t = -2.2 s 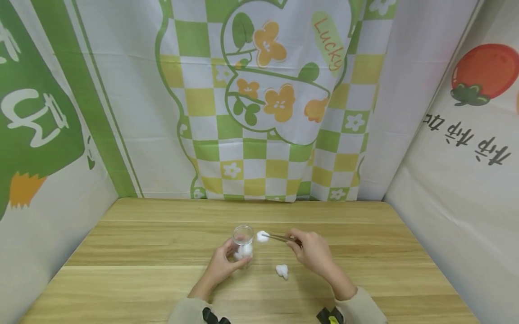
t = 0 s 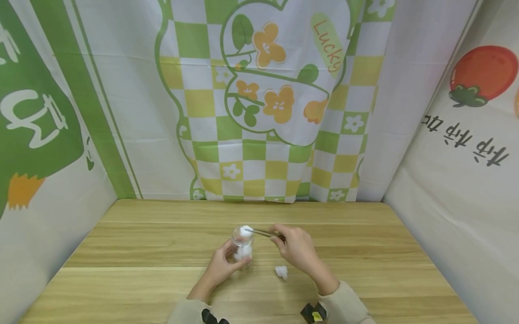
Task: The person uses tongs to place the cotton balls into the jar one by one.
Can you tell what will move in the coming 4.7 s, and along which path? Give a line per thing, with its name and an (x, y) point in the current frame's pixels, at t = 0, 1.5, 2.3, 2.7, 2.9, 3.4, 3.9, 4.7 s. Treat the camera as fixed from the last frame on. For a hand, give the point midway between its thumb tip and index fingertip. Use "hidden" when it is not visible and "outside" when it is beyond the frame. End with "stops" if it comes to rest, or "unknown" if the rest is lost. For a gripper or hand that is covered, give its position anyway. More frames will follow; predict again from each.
metal tongs: (267, 234) (266, 235) (272, 238) (275, 240) (276, 240) (280, 245) (284, 250) (289, 257)
right hand: (262, 235) (261, 236) (268, 239) (271, 241) (272, 242) (276, 246) (278, 251) (284, 256)

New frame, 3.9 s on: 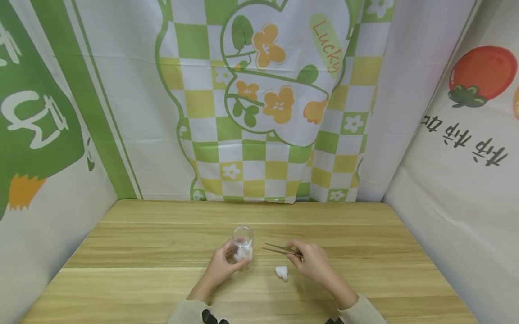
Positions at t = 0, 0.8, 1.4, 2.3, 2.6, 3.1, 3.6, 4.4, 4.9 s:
metal tongs: (284, 250) (289, 258) (294, 262) (298, 265) (299, 267) (300, 269) (299, 269) (297, 264) (295, 259)
white cotton ball: (281, 272) (281, 272) (281, 272) (281, 272) (281, 272) (281, 272) (280, 273) (279, 267) (276, 260)
right hand: (278, 251) (284, 256) (289, 259) (294, 264) (294, 266) (295, 269) (294, 270) (293, 263) (291, 258)

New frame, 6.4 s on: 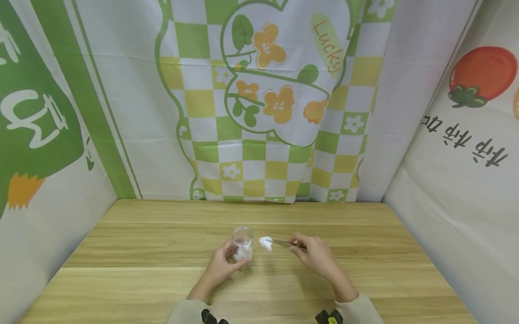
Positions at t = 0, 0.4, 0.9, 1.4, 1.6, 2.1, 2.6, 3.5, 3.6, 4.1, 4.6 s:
metal tongs: (285, 244) (283, 240) (281, 237) (278, 235) (277, 234) (271, 233) (265, 235) (260, 236) (260, 236) (264, 234) (271, 234)
white cotton ball: (266, 242) (264, 239) (261, 236) (259, 232) (257, 231) (250, 231) (244, 233) hidden hidden hidden hidden
right hand: (281, 245) (279, 242) (277, 240) (274, 237) (273, 236) (267, 235) (261, 236) (257, 238) (257, 238) (260, 236) (267, 237)

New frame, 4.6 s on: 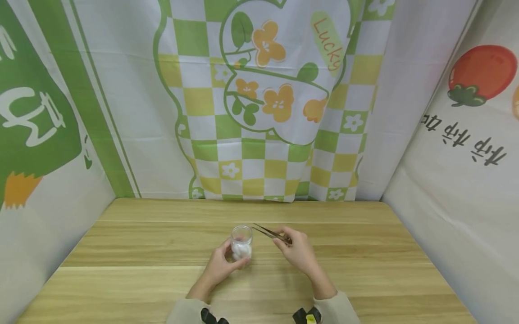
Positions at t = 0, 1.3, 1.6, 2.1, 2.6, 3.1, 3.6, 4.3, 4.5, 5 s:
metal tongs: (271, 233) (279, 233) (281, 233) (282, 238) (287, 244) (288, 244) (288, 249) (286, 255) (286, 257) (286, 260)
right hand: (266, 236) (275, 234) (276, 235) (275, 240) (277, 241) (279, 241) (279, 247) (277, 252) stops

